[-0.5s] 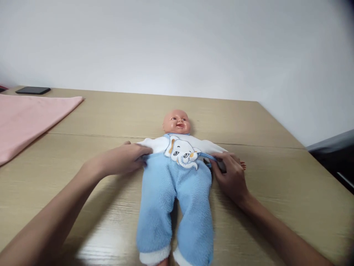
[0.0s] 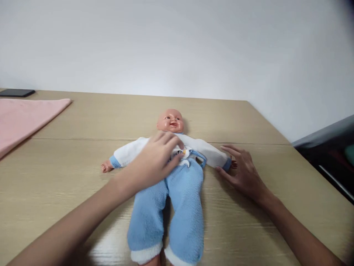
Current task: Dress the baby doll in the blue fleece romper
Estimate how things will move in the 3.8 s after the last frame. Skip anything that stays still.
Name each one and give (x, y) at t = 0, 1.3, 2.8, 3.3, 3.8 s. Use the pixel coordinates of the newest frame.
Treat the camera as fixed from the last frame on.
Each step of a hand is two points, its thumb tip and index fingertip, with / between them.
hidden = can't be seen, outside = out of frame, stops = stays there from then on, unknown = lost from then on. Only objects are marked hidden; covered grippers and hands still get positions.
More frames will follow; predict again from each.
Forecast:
left hand: (183, 153)/(183, 151) (215, 156)/(212, 152) (189, 137)/(191, 136) stops
right hand: (218, 167)/(221, 149) (203, 173)/(200, 160) (189, 135)/(189, 138) unknown

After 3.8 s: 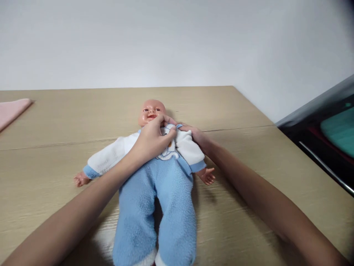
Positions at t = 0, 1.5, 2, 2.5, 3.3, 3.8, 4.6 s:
left hand: (176, 129)/(175, 125) (168, 126)/(165, 126) (166, 127)/(163, 124) (179, 134)/(172, 129) (192, 160)/(191, 148) (175, 151)/(187, 148) (184, 152)/(178, 149)
right hand: (175, 128)/(175, 130) (175, 127)/(169, 135) (209, 155)/(194, 146) (205, 151)/(205, 141) (190, 153)/(184, 158) (180, 156)/(187, 150) (184, 154)/(187, 156)

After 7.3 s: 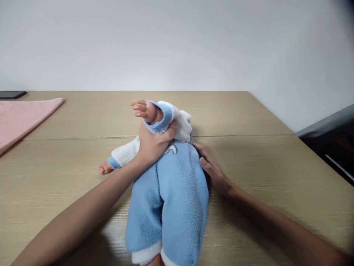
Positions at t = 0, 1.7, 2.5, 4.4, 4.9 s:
baby doll in blue fleece romper: (169, 160) (146, 154) (134, 153) (132, 156) (131, 155)
left hand: (179, 119)/(169, 122) (116, 134)/(125, 122) (108, 137)/(109, 121) unknown
right hand: (198, 158)/(188, 145) (167, 167)/(171, 151) (156, 148)/(163, 150) (166, 156)/(162, 154) (173, 147)/(174, 148)

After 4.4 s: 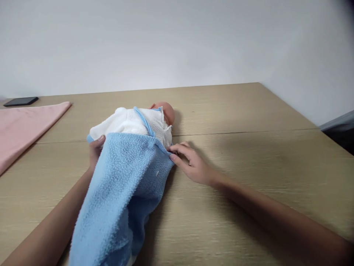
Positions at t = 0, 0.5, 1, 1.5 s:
right hand: (169, 156)/(165, 154) (176, 147)/(178, 147) stops

